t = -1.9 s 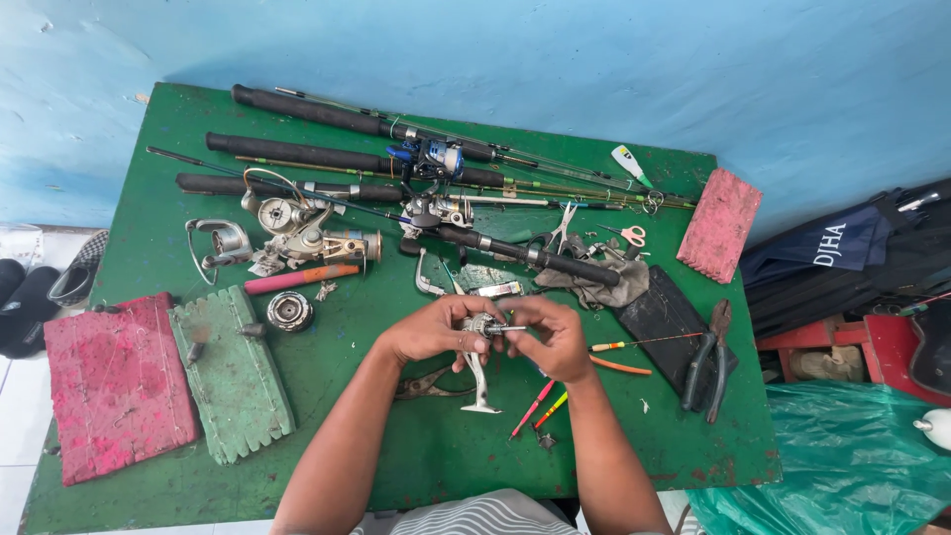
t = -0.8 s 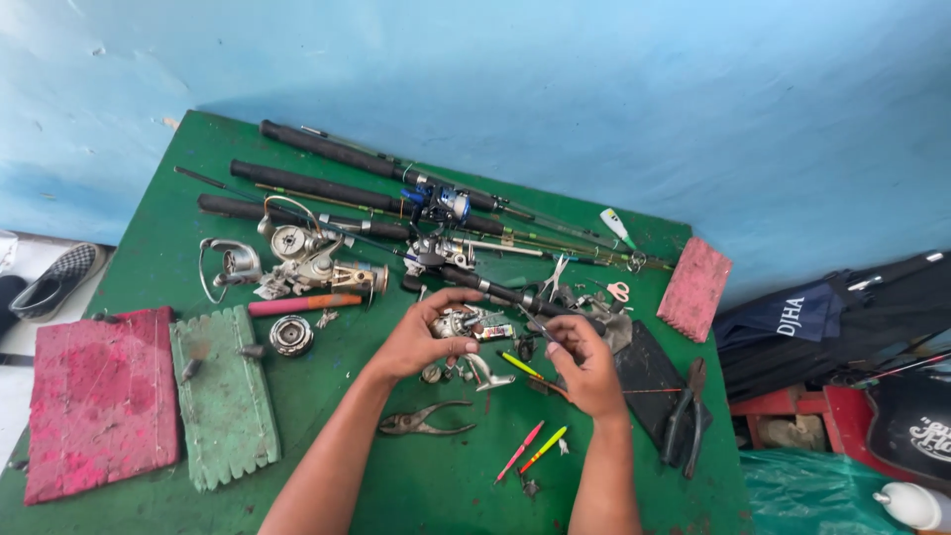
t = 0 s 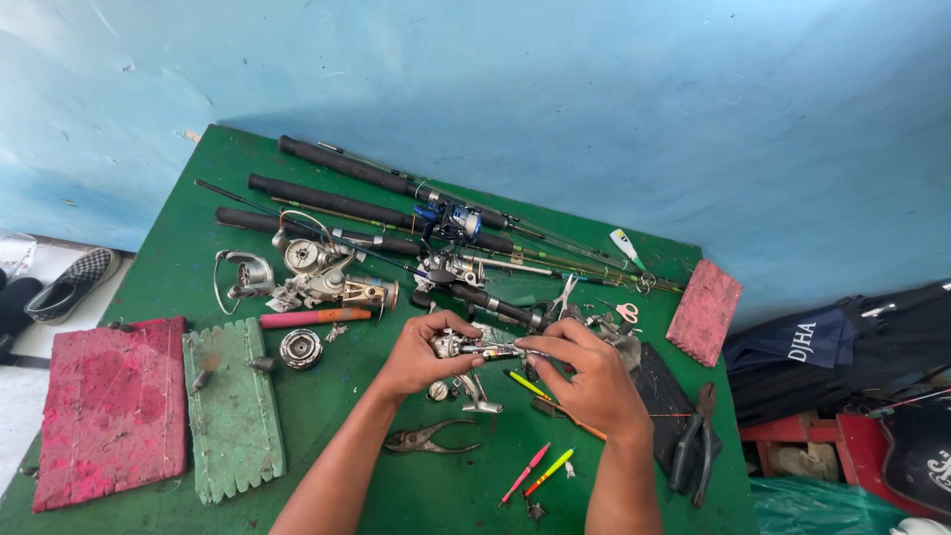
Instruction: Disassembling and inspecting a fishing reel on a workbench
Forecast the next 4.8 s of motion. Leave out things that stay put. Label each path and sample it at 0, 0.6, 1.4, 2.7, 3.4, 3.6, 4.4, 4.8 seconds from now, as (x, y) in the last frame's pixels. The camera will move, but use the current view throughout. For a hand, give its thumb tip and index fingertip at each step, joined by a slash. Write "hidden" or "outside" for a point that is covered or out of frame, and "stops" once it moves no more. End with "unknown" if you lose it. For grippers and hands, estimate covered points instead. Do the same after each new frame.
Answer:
silver fishing reel body: (453, 348) (456, 349) (447, 357) (464, 370) (465, 369) (465, 369) (469, 372) (461, 375)
small blue-handled screwdriver: (520, 351) (512, 351) (502, 366) (528, 390) (521, 387) stops
left hand: (477, 362)/(471, 334) (481, 366)/(478, 342) (471, 375)/(472, 356) (490, 390)/(491, 372) (489, 389)/(491, 371) (489, 389)/(489, 372) (490, 395)/(487, 367) (495, 373)/(482, 373)
right hand: (537, 353)/(517, 343) (535, 355)/(520, 348) (519, 368)/(504, 358) (533, 397)/(531, 380) (532, 394)/(534, 391) (528, 393)/(531, 384) (533, 397)/(525, 399) (532, 401)/(521, 388)

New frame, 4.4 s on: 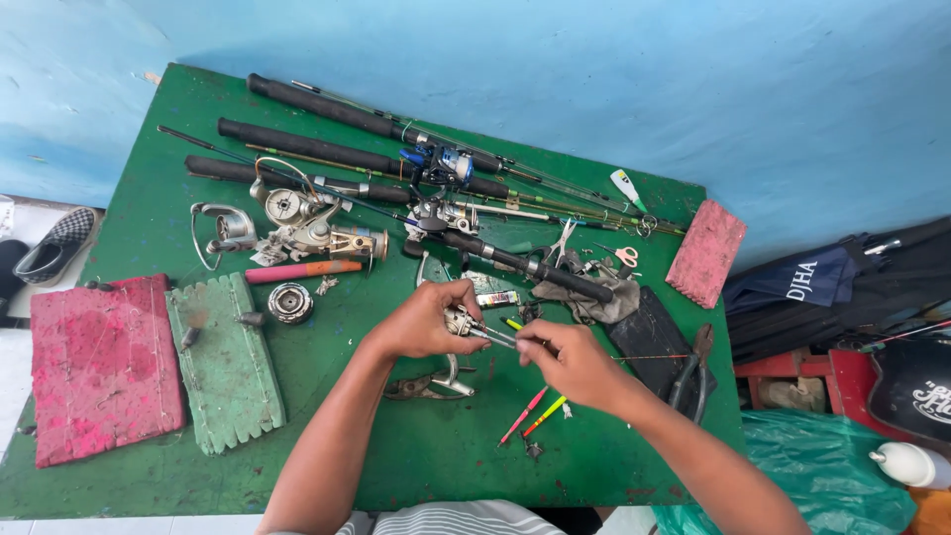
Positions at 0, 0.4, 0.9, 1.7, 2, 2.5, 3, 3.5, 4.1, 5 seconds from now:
small blue-handled screwdriver: (514, 342) (508, 339) (516, 352) (520, 355) (516, 347) (520, 353) (514, 351) (519, 350) (525, 360) (513, 350)
left hand: (480, 346)/(476, 318) (484, 324)/(471, 325) (475, 296)/(472, 326) (477, 296)/(476, 325) (478, 297)/(476, 327) (483, 297)/(481, 324) (486, 302)/(481, 329) (485, 302)/(483, 331) (491, 306)/(487, 333) (477, 295)/(477, 324)
right hand: (525, 346)/(517, 348) (523, 351)/(511, 338) (516, 348)/(510, 344) (520, 346)/(516, 344) (522, 354)/(507, 341) (520, 343)/(512, 346) (521, 357)/(508, 358) (527, 363)/(509, 344) (533, 366)/(521, 348) (523, 363)/(502, 342)

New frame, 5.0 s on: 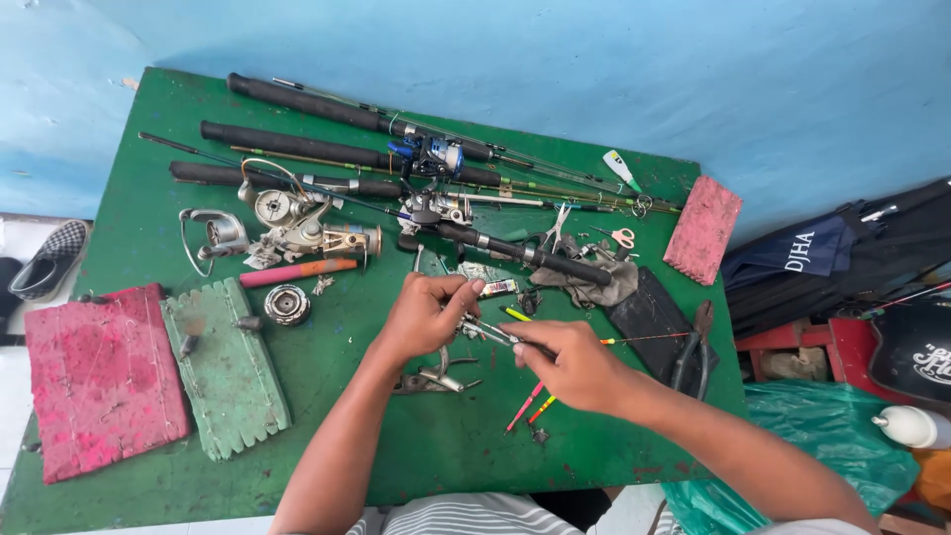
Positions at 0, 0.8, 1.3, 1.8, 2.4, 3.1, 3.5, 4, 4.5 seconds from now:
silver fishing reel body: (453, 328) (459, 334) (458, 327) (433, 298) (410, 269) (390, 262) (339, 272) (242, 278) (362, 329)
small blue-handled screwdriver: (513, 339) (519, 338) (523, 343) (530, 307) (501, 334) (506, 349) stops
silver reel rotor with bail wire: (273, 207) (273, 207) (273, 207) (273, 207) (273, 207) (273, 207) (273, 207) (273, 207) (258, 218)
left hand: (474, 285)/(475, 315) (493, 295)/(487, 325) (480, 285)/(482, 318) (415, 244)/(445, 276) (381, 228)/(411, 237) (382, 286)/(379, 216) (336, 301)/(324, 228) (227, 296)/(205, 244) (343, 364)/(354, 280)
right hand: (523, 351)/(501, 332) (524, 343)/(507, 339) (522, 336)/(508, 326) (535, 323)/(525, 305) (513, 351)/(509, 328) (511, 315)/(506, 297) (403, 338)/(399, 309) (334, 272)/(325, 240) (229, 276)/(205, 235)

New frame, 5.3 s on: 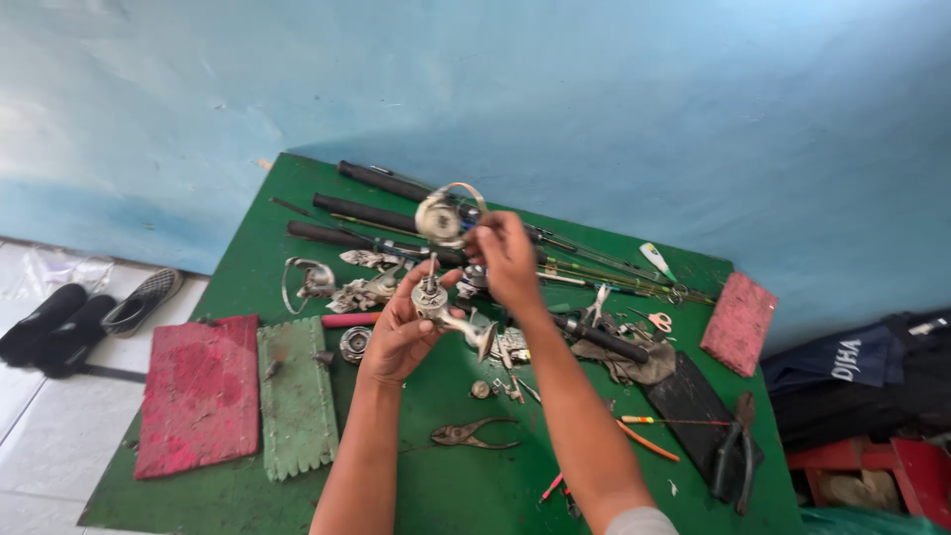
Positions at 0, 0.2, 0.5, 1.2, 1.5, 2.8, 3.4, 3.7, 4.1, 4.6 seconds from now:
silver fishing reel body: (432, 300) (487, 316) (513, 327) (477, 280) (489, 275) (523, 318) (537, 326) (538, 327) (544, 333) (546, 332)
silver reel rotor with bail wire: (443, 220) (537, 248) (577, 322) (585, 364) (554, 427) (558, 435) stops
left hand: (428, 328)/(429, 262) (496, 340)/(490, 288) (519, 349)/(513, 303) (467, 288)/(472, 254) (480, 281)/(484, 249) (515, 318)/(535, 306) (539, 336)/(552, 321) (542, 337)/(554, 320) (548, 343)/(560, 325) (551, 346)/(562, 324)
right hand: (485, 229)/(482, 223) (582, 270)/(576, 263) (601, 320)/(614, 323) (596, 353)/(599, 341) (560, 415)/(555, 394) (554, 363)/(555, 350) (595, 346)/(593, 335) (587, 345)/(588, 334) (571, 345)/(573, 334) (569, 339)/(573, 335)

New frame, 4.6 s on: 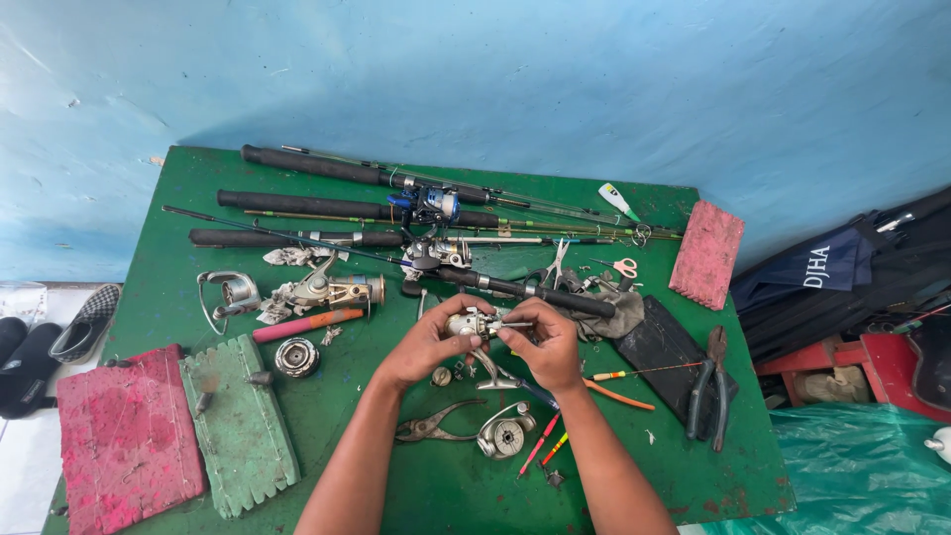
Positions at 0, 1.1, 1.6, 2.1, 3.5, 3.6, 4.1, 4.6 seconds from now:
silver fishing reel body: (471, 325) (449, 309) (420, 297) (439, 306) (473, 350) (480, 356) (475, 385) (471, 387)
silver reel rotor with bail wire: (505, 437) (505, 437) (499, 433) (540, 360) (478, 326) (486, 334) (499, 362) (495, 364)
left hand: (479, 340)/(488, 311) (443, 313)/(459, 282) (416, 291)/(422, 274) (440, 303)/(445, 285) (459, 328)/(474, 312) (468, 331)/(484, 315) (466, 345)/(495, 330) (466, 335)/(489, 332)
right hand: (498, 328)/(503, 321) (498, 348)/(496, 331) (507, 434)/(496, 410) (564, 317)/(547, 322) (497, 373)/(528, 348) (494, 379)/(540, 295) (477, 384)/(502, 336) (466, 379)/(493, 336)

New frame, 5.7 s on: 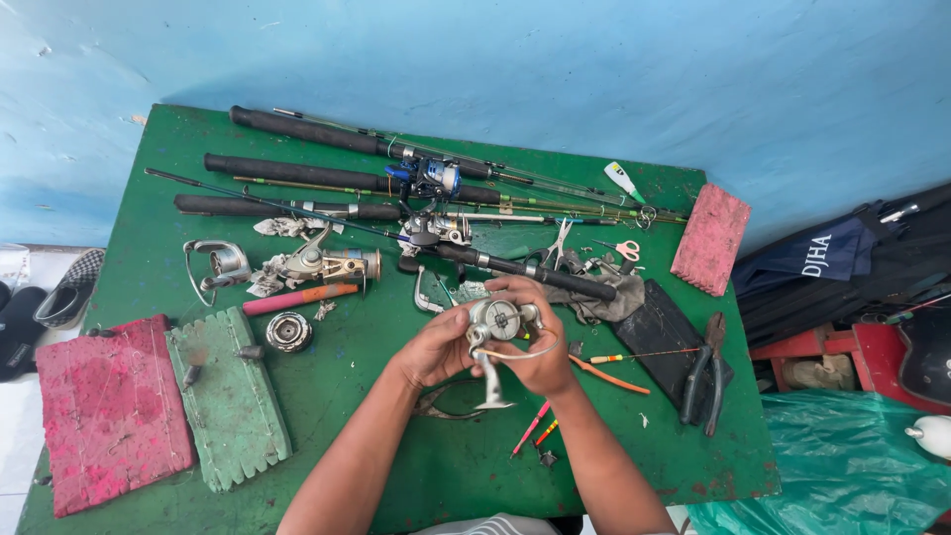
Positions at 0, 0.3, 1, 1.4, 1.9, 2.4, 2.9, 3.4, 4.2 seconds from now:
silver fishing reel body: (484, 345) (471, 342) (398, 281) (403, 278) (415, 295) (423, 302) (443, 321) (449, 319) (452, 312)
silver reel rotor with bail wire: (501, 320) (492, 320) (394, 257) (403, 255) (415, 269) (424, 278) (460, 307) (469, 309) (473, 308)
small metal nut: hidden hidden (454, 345) (454, 345) (479, 329) (505, 312) (531, 294) (500, 318) hidden
left hand: (464, 310)/(496, 299) (462, 310)/(492, 299) (369, 264)/(393, 220) (378, 267)/(397, 221) (388, 277)/(416, 234) (399, 285)/(427, 244) (435, 308)/(466, 275) (449, 310)/(473, 279) (463, 320)/(479, 281)
right hand: (476, 346)/(492, 302) (468, 344)/(484, 302) (470, 341)/(463, 335) (489, 320)/(482, 310) (455, 344)/(458, 341) (461, 357)/(468, 351) (535, 292)/(546, 273) (495, 327)/(505, 312) (477, 321)/(486, 310)

